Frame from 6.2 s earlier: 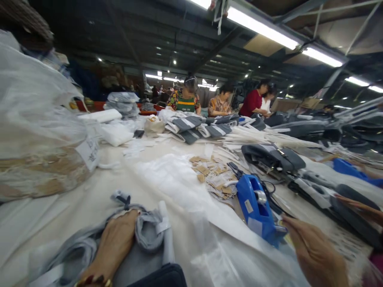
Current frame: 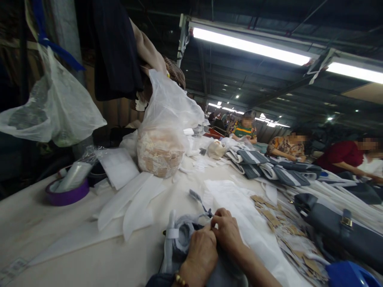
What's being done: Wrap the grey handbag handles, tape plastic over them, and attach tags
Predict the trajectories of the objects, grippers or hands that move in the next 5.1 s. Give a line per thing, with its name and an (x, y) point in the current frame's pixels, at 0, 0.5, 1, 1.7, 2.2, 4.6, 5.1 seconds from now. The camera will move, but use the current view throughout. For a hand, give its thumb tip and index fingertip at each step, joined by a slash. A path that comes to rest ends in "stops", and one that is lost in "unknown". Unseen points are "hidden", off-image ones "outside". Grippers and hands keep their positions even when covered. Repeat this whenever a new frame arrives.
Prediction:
translucent plastic wrapping strip: hidden (208, 222) (210, 223) (214, 220) (213, 215) outside outside
left hand: (209, 236)/(215, 238) (203, 224)/(205, 213) (203, 226)/(205, 217) (209, 231)/(209, 216) (202, 221)/(202, 209) outside outside
right hand: (214, 226)/(210, 229) (213, 234)/(209, 233) (219, 232)/(211, 224) (222, 224)/(222, 213) (216, 214)/(217, 203) unknown

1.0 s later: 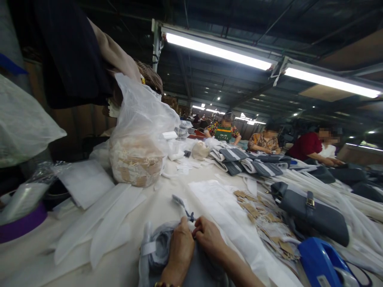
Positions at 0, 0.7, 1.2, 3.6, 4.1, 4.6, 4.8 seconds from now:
translucent plastic wrapping strip: (191, 227) (194, 223) (191, 219) outside outside outside outside
left hand: (184, 232)/(187, 222) (190, 237)/(190, 221) (182, 227)/(182, 214) outside outside outside outside
right hand: (201, 235)/(193, 228) (200, 227)/(201, 215) (192, 217)/(194, 206) unknown

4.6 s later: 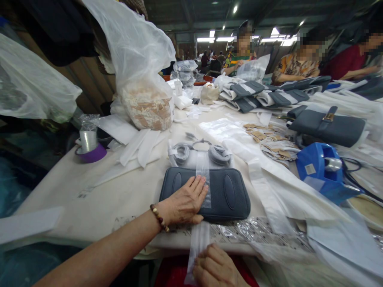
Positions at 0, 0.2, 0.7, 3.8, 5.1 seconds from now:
grey handbag with coiled handles: (204, 187) (204, 187) (204, 187) (195, 191) (206, 194)
translucent plastic wrapping strip: (202, 199) (202, 197) (202, 195) (202, 183) (203, 193)
left hand: (203, 218)/(207, 188) (203, 219)/(207, 188) (206, 222)/(207, 190) (201, 207)/(209, 201) (203, 209)/(207, 202)
right hand: (200, 271)/(195, 278) (207, 255)/(198, 258) (206, 242)/(199, 247) (338, 212)/(331, 216) (203, 186)/(201, 174)

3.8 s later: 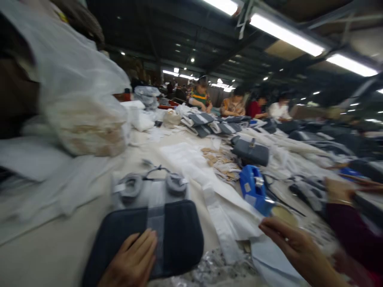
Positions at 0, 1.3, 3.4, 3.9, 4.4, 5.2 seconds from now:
grey handbag with coiled handles: (150, 233) (157, 234) hidden (146, 233) (155, 223) (155, 223)
translucent plastic wrapping strip: (156, 223) (159, 236) hidden (152, 225) (159, 228) (158, 210)
right hand: (262, 229)/(259, 233) (156, 226)/(156, 210) (276, 215)/(270, 220) (259, 227)/(257, 233) (153, 221)/(157, 223) (158, 242)/(142, 236)

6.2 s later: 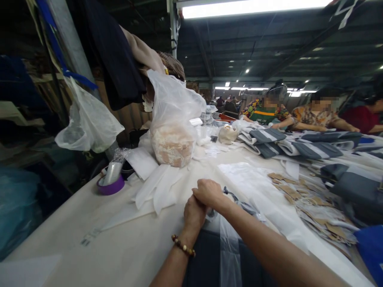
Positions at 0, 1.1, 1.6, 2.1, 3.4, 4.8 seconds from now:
grey handbag with coiled handles: (223, 251) (223, 251) (223, 251) (223, 251) (223, 251) (228, 278)
left hand: (209, 201)/(204, 200) (221, 204)/(220, 189) (270, 217)/(249, 204) (263, 224)/(255, 207) (267, 236)/(265, 225) (164, 197)/(156, 191)
right hand: (193, 188)/(198, 189) (254, 192)/(259, 203) (245, 193)/(247, 197) (244, 194)/(246, 196) (242, 198)/(245, 201) outside/(287, 276)

